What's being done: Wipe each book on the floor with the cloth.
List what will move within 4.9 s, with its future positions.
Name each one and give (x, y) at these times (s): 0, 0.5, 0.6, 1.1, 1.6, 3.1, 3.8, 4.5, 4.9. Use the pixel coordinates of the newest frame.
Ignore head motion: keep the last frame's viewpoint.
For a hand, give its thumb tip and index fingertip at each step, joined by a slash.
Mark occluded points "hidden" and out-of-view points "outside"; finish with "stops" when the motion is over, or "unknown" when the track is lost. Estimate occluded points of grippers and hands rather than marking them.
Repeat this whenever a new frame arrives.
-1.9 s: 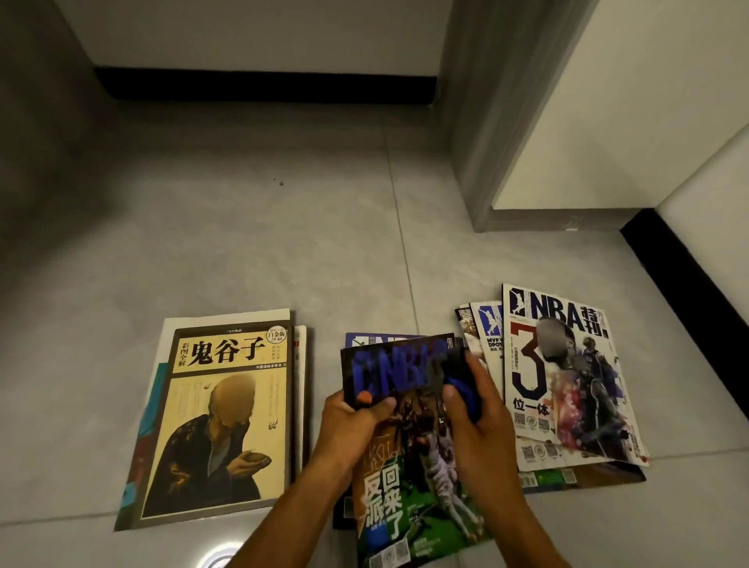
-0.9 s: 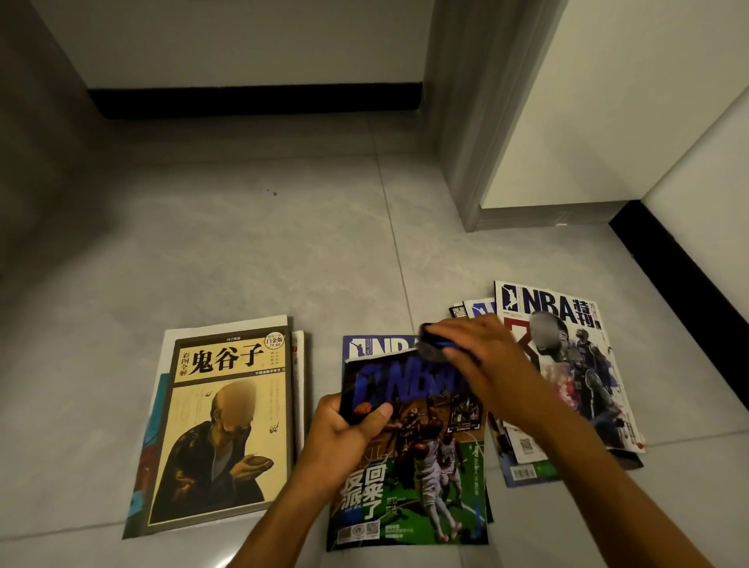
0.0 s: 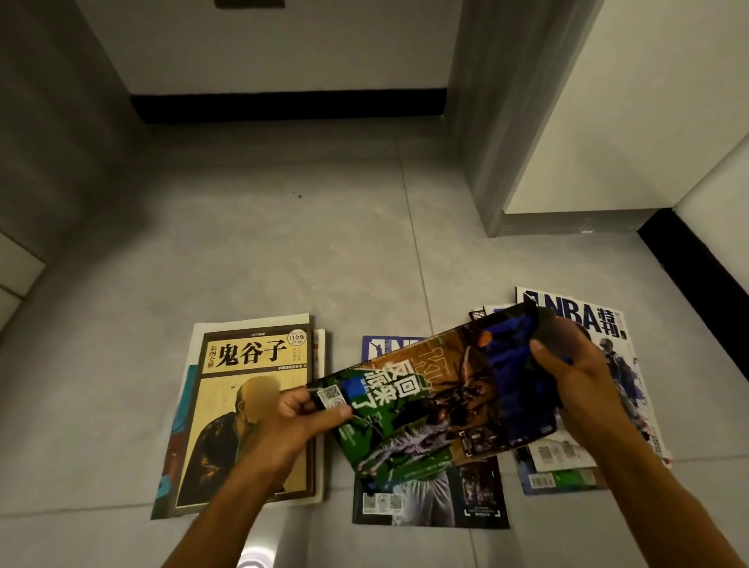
dark gray and blue cloth: (555, 340) (378, 355) (392, 345) (407, 354) (565, 366) (445, 396) (452, 375) (388, 372) (369, 368)
NBA magazine with dark green covers (Celtics player): (435, 401) (483, 387) (472, 389) (428, 406) (392, 316) (434, 429) (435, 425) stops
left hand: (353, 413)/(349, 399) (400, 385)/(402, 388) (392, 379)/(391, 379) (391, 385)/(387, 379) (397, 378)/(401, 341) (385, 455)/(378, 416) (386, 450)/(375, 395) stops
right hand: (534, 346)/(528, 322) (408, 379)/(389, 331) (430, 366)/(409, 324) (420, 381)/(407, 336) (561, 364)/(558, 341) (440, 411)/(438, 390) (422, 399)/(436, 362) (399, 396)/(384, 354) (389, 389)/(366, 352)

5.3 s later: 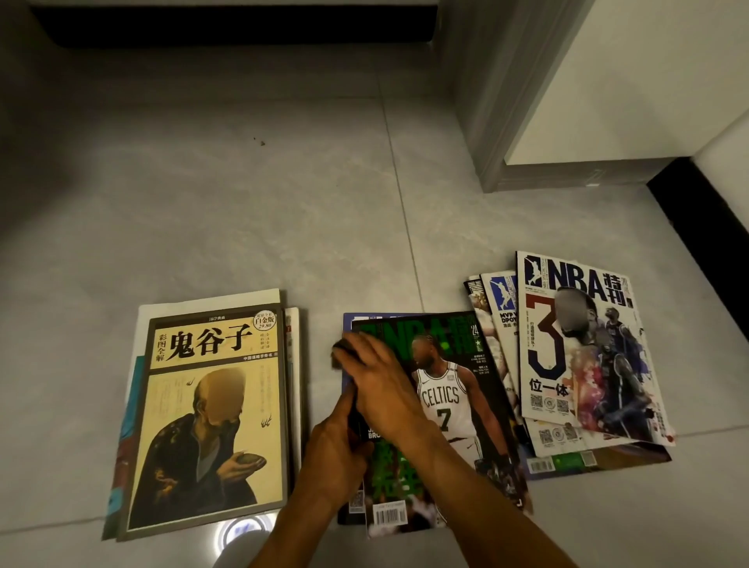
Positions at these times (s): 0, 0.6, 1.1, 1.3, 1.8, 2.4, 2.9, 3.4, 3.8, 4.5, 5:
dark gray and blue cloth: (346, 354) (388, 417) (380, 392) (381, 389) (411, 475) (393, 521) (403, 540) (408, 404) (429, 366) (462, 387) (438, 518)
NBA magazine with dark green covers (Celtics player): (433, 422) (433, 422) (433, 422) (433, 422) (433, 422) (433, 422) (433, 422) (433, 422) (428, 421) (427, 426) (423, 442)
left hand: (371, 444)/(356, 379) (379, 437)/(365, 382) (374, 442)/(347, 364) (372, 441)/(346, 362) (362, 426)/(357, 363) (356, 413)/(359, 366) (357, 410)/(357, 369) (394, 443)/(359, 371) (391, 446)/(353, 368) (381, 448)/(359, 377) (377, 457)/(359, 382)
right hand: (362, 388)/(338, 348) (399, 442)/(371, 425) (400, 414)/(372, 395) (392, 389)/(368, 373) (403, 508)/(389, 483) (400, 527)/(371, 519) (412, 530)/(382, 523) (420, 416)/(398, 405) (446, 379)/(425, 365) (470, 409)/(457, 375) (442, 520)/(424, 510)

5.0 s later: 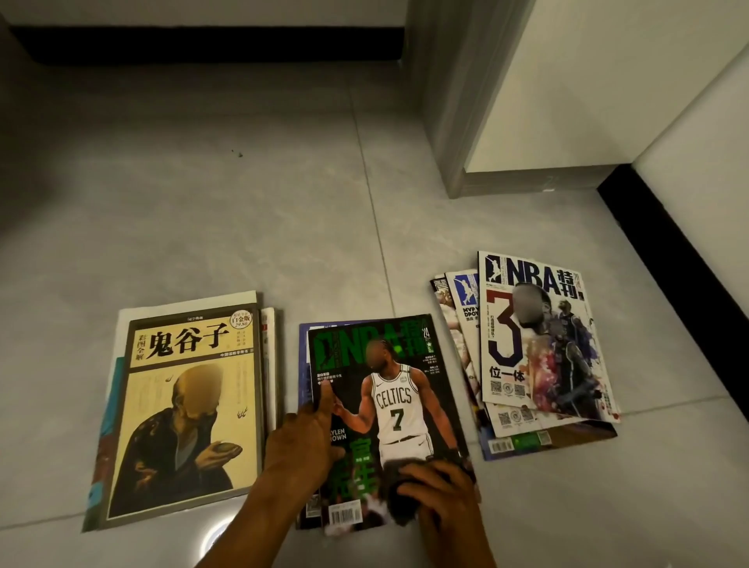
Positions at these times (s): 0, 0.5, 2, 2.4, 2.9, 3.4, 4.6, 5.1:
dark gray and blue cloth: (405, 492) (411, 348) (374, 299) (472, 269) (494, 306) (386, 297) (432, 294) (446, 282)
NBA magazine with dark green covers (Celtics player): (386, 419) (380, 420) (355, 362) (367, 355) (375, 341) (365, 351) (358, 348) (363, 364)
left hand: (348, 439)/(330, 371) (345, 439)/(326, 371) (380, 347)/(368, 370) (348, 356)/(336, 366) (321, 342)/(319, 312) (387, 331)/(376, 347) (368, 342)/(374, 311) (348, 337)/(347, 322)
right hand: (409, 494)/(392, 485) (422, 373)/(413, 344) (380, 309)/(365, 245) (473, 275)/(462, 246) (465, 307)/(463, 288) (396, 325)/(392, 259) (419, 302)/(396, 253) (475, 305)/(463, 263)

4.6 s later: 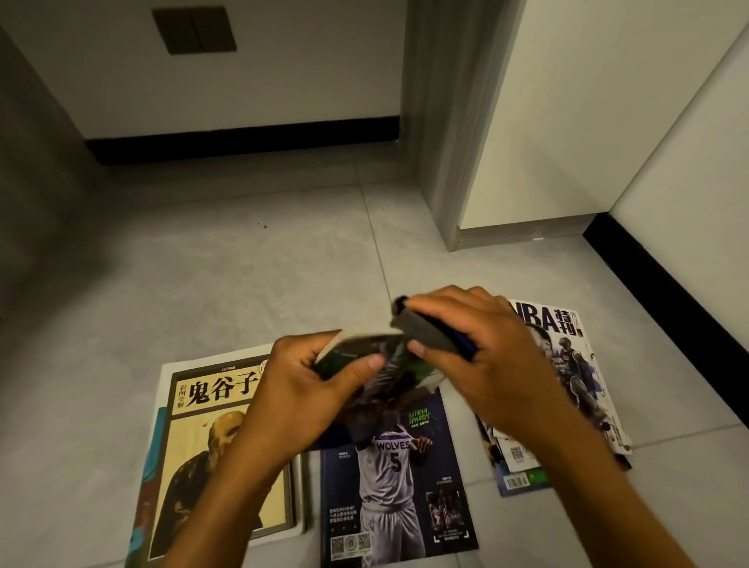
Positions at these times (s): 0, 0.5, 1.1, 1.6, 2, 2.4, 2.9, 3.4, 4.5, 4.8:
dark gray and blue cloth: (428, 328) (445, 322) (475, 414) (537, 463) (524, 471) (411, 387) (404, 412) (425, 385) (386, 390) (377, 376)
NBA magazine with dark green covers (Celtics player): (374, 381) (380, 395) (405, 413) (540, 363) stops
left hand: (381, 368)/(385, 344) (366, 367)/(365, 354) (391, 369)/(397, 331) (360, 384)/(370, 354) (364, 491)/(351, 433) (381, 505)/(361, 440) (369, 497)/(343, 421) (360, 494)/(340, 418) (368, 494)/(340, 417) (366, 496)/(338, 417)
right hand: (419, 335)/(399, 299) (470, 340)/(457, 306) (450, 415)/(443, 411) (537, 413)/(531, 420) (503, 478)/(528, 454) (404, 412)/(414, 369) (409, 438)/(402, 404) (424, 413)/(431, 368) (359, 418)/(350, 376) (384, 400)/(369, 360)

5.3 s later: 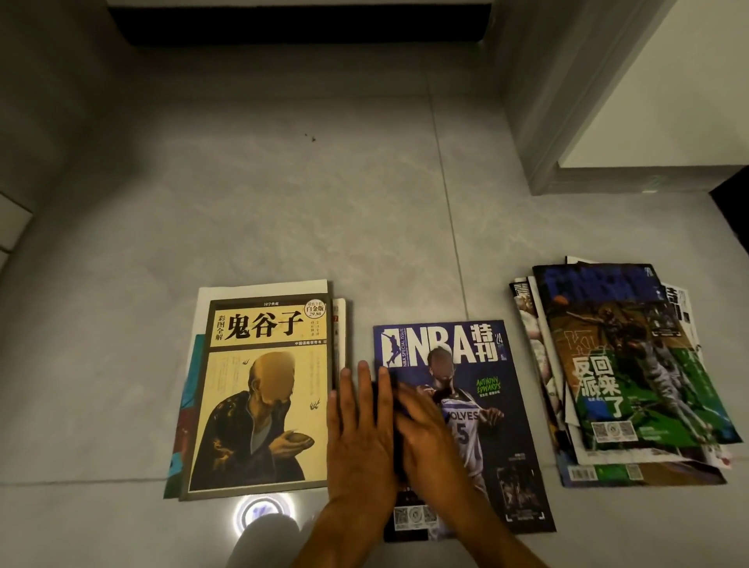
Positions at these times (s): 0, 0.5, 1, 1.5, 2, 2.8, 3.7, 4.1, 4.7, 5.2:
dark gray and blue cloth: (404, 404) (397, 406) (407, 419) (415, 443) (448, 334) (419, 496) (500, 500) (475, 388) (477, 344) (534, 355)
NBA magazine with purple Wolves and white Knicks covers: (454, 425) (454, 425) (454, 425) (454, 425) (454, 425) (454, 425) (454, 425) (454, 425) (468, 473) (463, 483)
left hand: (417, 483)/(379, 382) (387, 427)/(386, 345) (395, 416)/(404, 373) (393, 409)/(403, 370) (403, 442)/(392, 353) (406, 439)/(391, 351) (403, 443)/(393, 353) (419, 443)/(404, 374) (436, 386)/(440, 385) (463, 405)/(466, 405)
right hand: (387, 436)/(373, 401) (402, 428)/(381, 402) (420, 440)/(397, 419) (433, 459)/(406, 439) (472, 348)/(454, 321) (417, 517)/(407, 495) (505, 501)/(496, 482) (478, 409)/(469, 378) (477, 359)/(475, 323) (532, 371)/(513, 338)

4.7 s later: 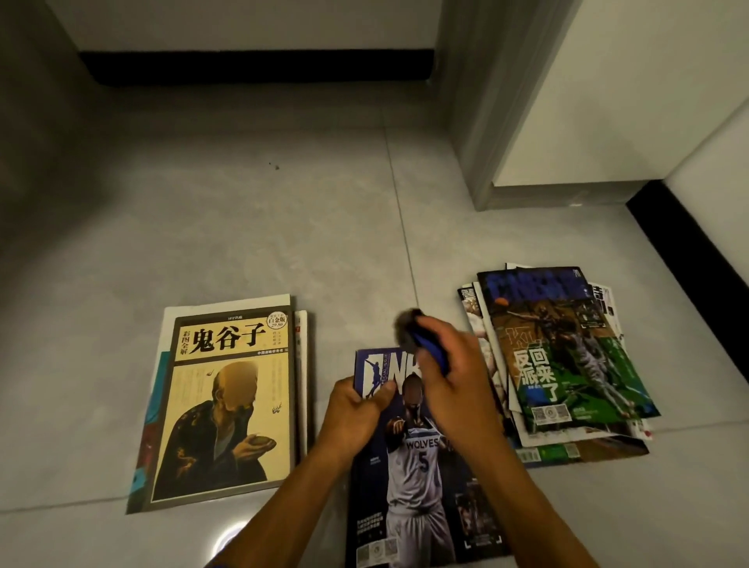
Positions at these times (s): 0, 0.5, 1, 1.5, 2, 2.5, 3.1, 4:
dark gray and blue cloth: (421, 337) (472, 345) (492, 347) (388, 426) (501, 367) (482, 377) (443, 367) (419, 343)
NBA magazine with purple Wolves and white Knicks covers: (421, 459) (412, 461) (413, 462) (394, 409) (414, 388) (420, 431) (412, 431) (412, 431)
left hand: (391, 381)/(394, 380) (409, 392)/(411, 390) (402, 395)/(400, 388) (356, 327)/(371, 323) (359, 321)/(366, 332) (374, 420)/(358, 385) (376, 431)/(349, 374) (375, 427)/(331, 366)
right hand: (423, 351)/(418, 319) (472, 360)/(454, 331) (501, 358)/(495, 331) (385, 436)/(388, 392) (461, 399)/(458, 354) (464, 381)/(474, 359) (431, 401)/(439, 352) (419, 369)/(419, 330)

